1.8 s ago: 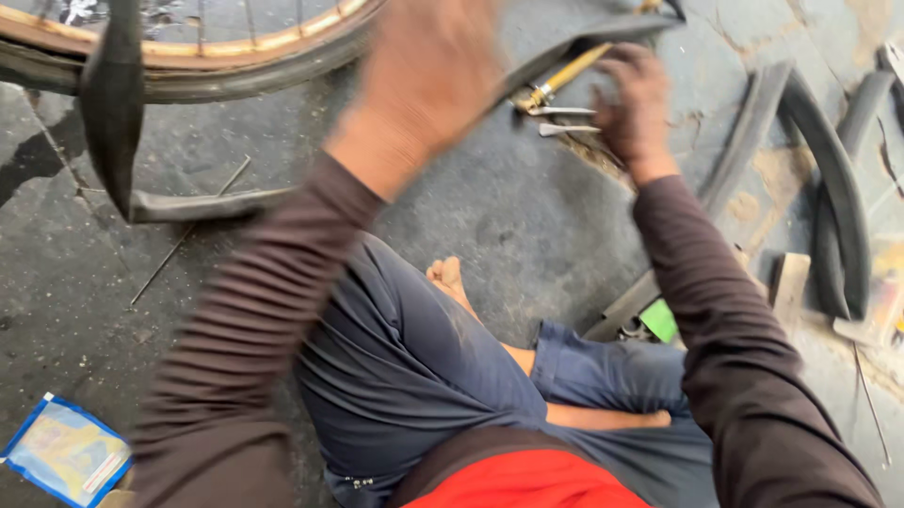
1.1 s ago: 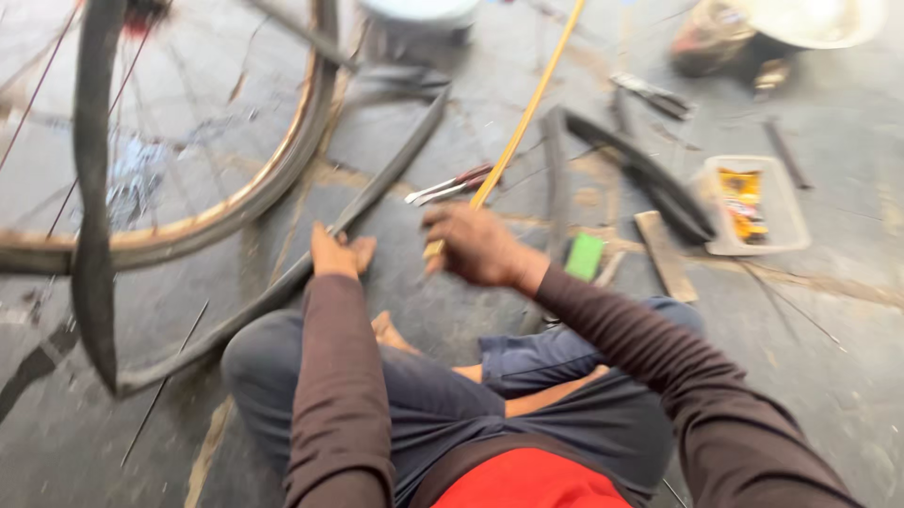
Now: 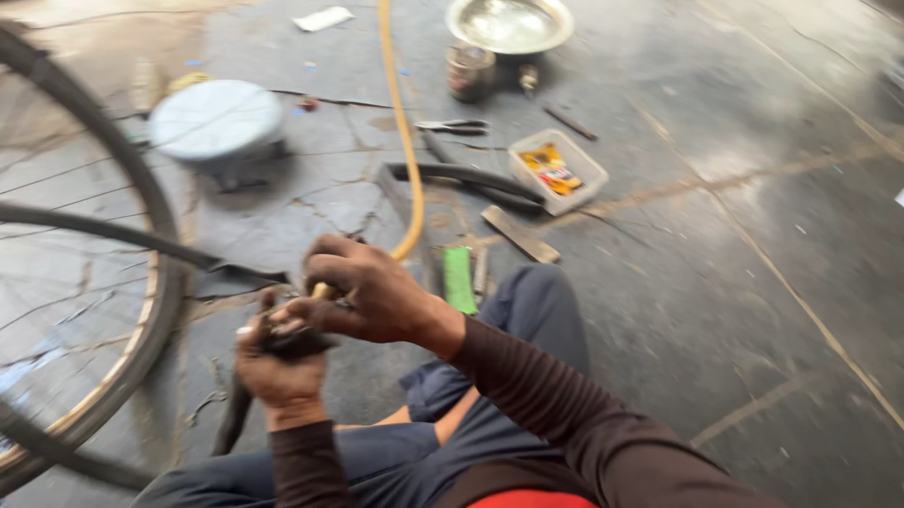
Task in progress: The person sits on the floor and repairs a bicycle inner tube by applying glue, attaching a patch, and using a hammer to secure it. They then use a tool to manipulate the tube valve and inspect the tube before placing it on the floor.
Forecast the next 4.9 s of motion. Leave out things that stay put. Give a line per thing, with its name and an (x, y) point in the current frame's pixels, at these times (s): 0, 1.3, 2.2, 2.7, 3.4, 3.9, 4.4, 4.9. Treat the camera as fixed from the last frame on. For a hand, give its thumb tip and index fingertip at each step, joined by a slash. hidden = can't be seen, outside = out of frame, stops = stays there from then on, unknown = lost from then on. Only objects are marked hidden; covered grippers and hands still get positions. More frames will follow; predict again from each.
black bicycle inner tube: (268, 317) (285, 342) (297, 342) (254, 335) (343, 343) (405, 329) (420, 326) (392, 307)
yellow air hose with brass nozzle: (405, 141) (359, 188) (380, 180) (360, 113) (434, 332) stops
left hand: (252, 321)/(266, 294) (323, 288)/(302, 283) (334, 295)/(324, 278) (292, 291)/(265, 283) (370, 303)/(350, 285) (469, 341)/(474, 334) (419, 343)/(408, 337) (385, 326)/(382, 317)
right hand: (296, 316)/(319, 294) (290, 241)/(313, 274) (316, 276)/(317, 280) (335, 198)/(358, 223) (420, 268)/(386, 294) (445, 240)/(439, 240) (444, 239)/(439, 251) (413, 316)/(416, 311)

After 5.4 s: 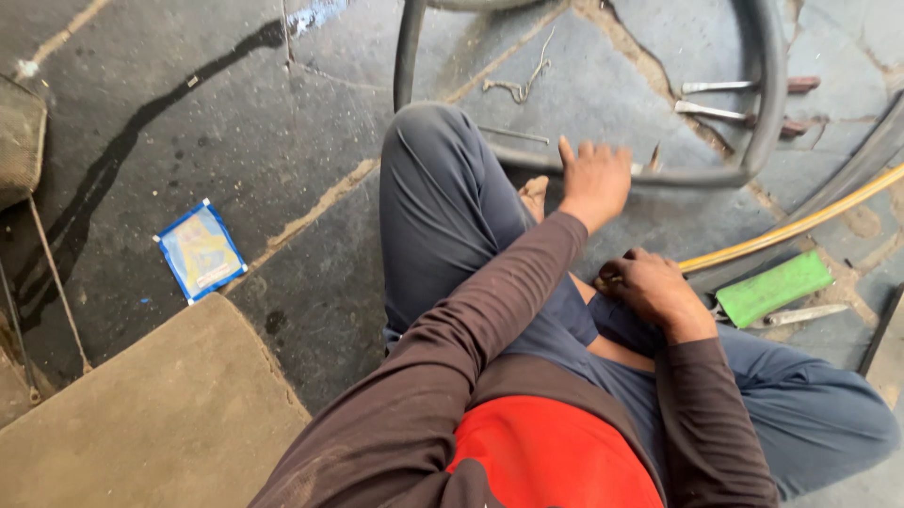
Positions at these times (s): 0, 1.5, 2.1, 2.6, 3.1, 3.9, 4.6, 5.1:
black bicycle inner tube: (650, 178) (628, 127) (648, 136) (645, 143) (647, 143) (633, 158) (633, 159) (643, 179)
yellow air hose with brass nozzle: (791, 230) outside outside outside outside (886, 137) (833, 105) (798, 102)
left hand: (615, 166)/(617, 159) (711, 141)/(712, 109) (726, 144)/(717, 124) (728, 148)/(720, 130) (728, 150)/(720, 131) (701, 170)/(695, 143) (700, 185)/(699, 148) (678, 235)/(678, 230)
right hand: (605, 285)/(603, 274) (799, 91)/(779, 103) (803, 79)/(755, 127) (805, 78)/(756, 137) (810, 79)/(757, 137) (711, 126)/(719, 150) (696, 187)/(704, 133) (659, 221)/(712, 166)

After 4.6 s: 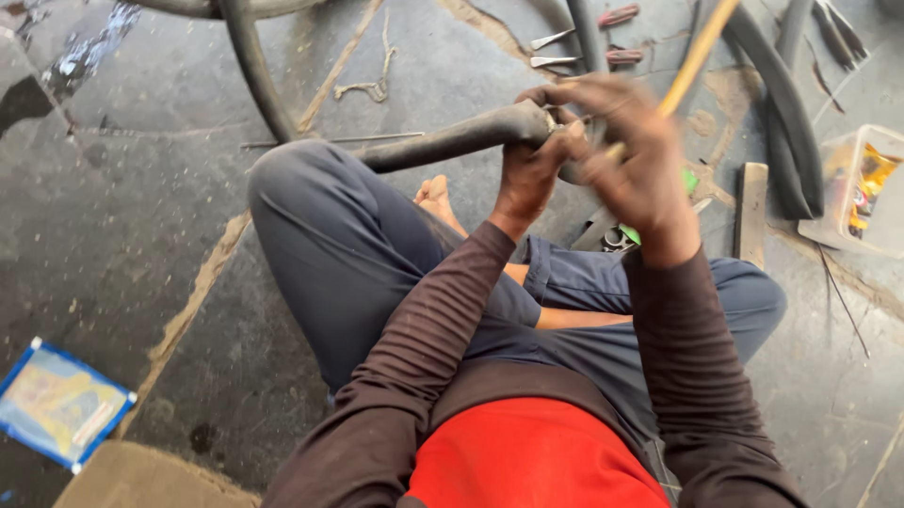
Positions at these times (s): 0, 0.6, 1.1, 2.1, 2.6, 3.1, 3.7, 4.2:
black bicycle inner tube: (508, 124) (521, 137) (480, 204) (495, 211) (494, 219) stops
yellow air hose with brass nozzle: (692, 68) (605, 97) stops
left hand: (574, 132)/(562, 98) (565, 176)/(563, 170) unknown
right hand: (578, 144)/(569, 92) (551, 176)/(578, 111) (513, 211)/(526, 195) (523, 183)/(534, 177) (520, 194)/(528, 191) (519, 201)/(525, 198) stops

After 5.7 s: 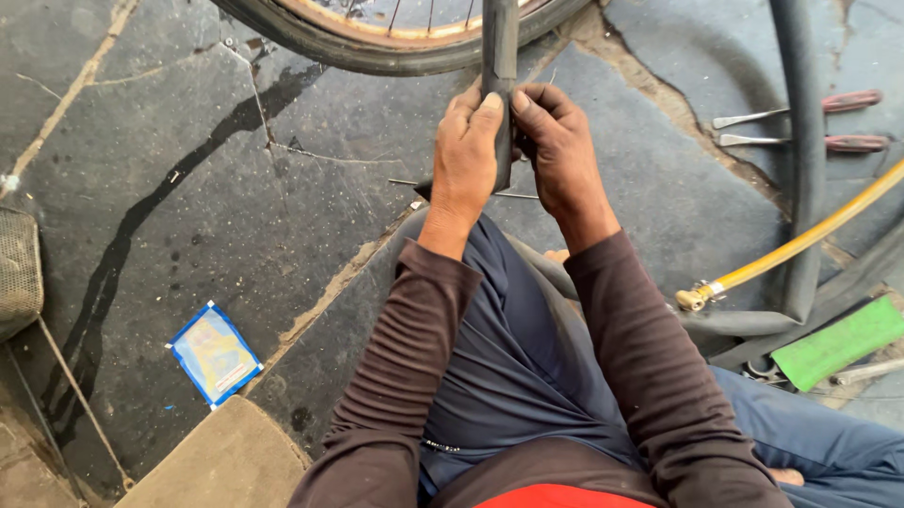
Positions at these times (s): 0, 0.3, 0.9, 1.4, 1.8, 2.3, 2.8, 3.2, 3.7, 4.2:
black bicycle inner tube: (500, 120) (511, 100) (508, 133) (513, 128) (520, 103) (503, 134) stops
left hand: (493, 95)/(506, 75) (506, 109)/(487, 104) (492, 100)/(495, 104) (495, 97)/(498, 98) (504, 102)/(506, 108) (480, 107)/(480, 111) (485, 110)/(478, 106) stops
right hand: (526, 97)/(513, 100) (529, 101)/(527, 112) (541, 97)/(526, 108) (546, 100)/(536, 115) (541, 93)/(534, 106) (538, 96)/(526, 106) (538, 97)/(526, 109) (537, 96)/(527, 107) (532, 98)/(524, 110) (526, 103)/(523, 115)

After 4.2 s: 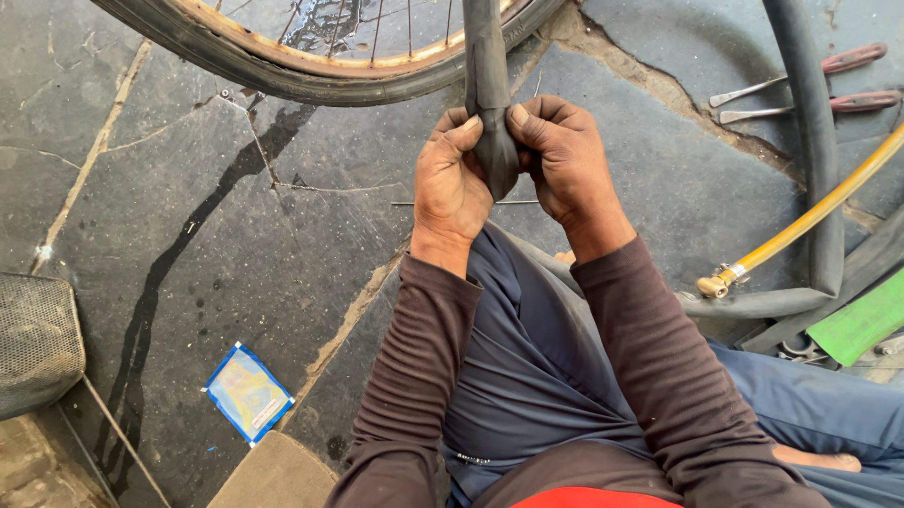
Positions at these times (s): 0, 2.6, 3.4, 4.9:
black bicycle inner tube: (494, 144) (654, 256) (581, 240) (599, 244)
yellow air hose with brass nozzle: (811, 217) outside outside (881, 267)
left hand: (469, 121)/(474, 113) (624, 185)/(597, 157) (685, 232)/(676, 226) (693, 230)/(683, 234)
right hand: (516, 108)/(515, 121) (725, 210)/(732, 223) (703, 185)/(703, 211) (694, 199)/(713, 210)

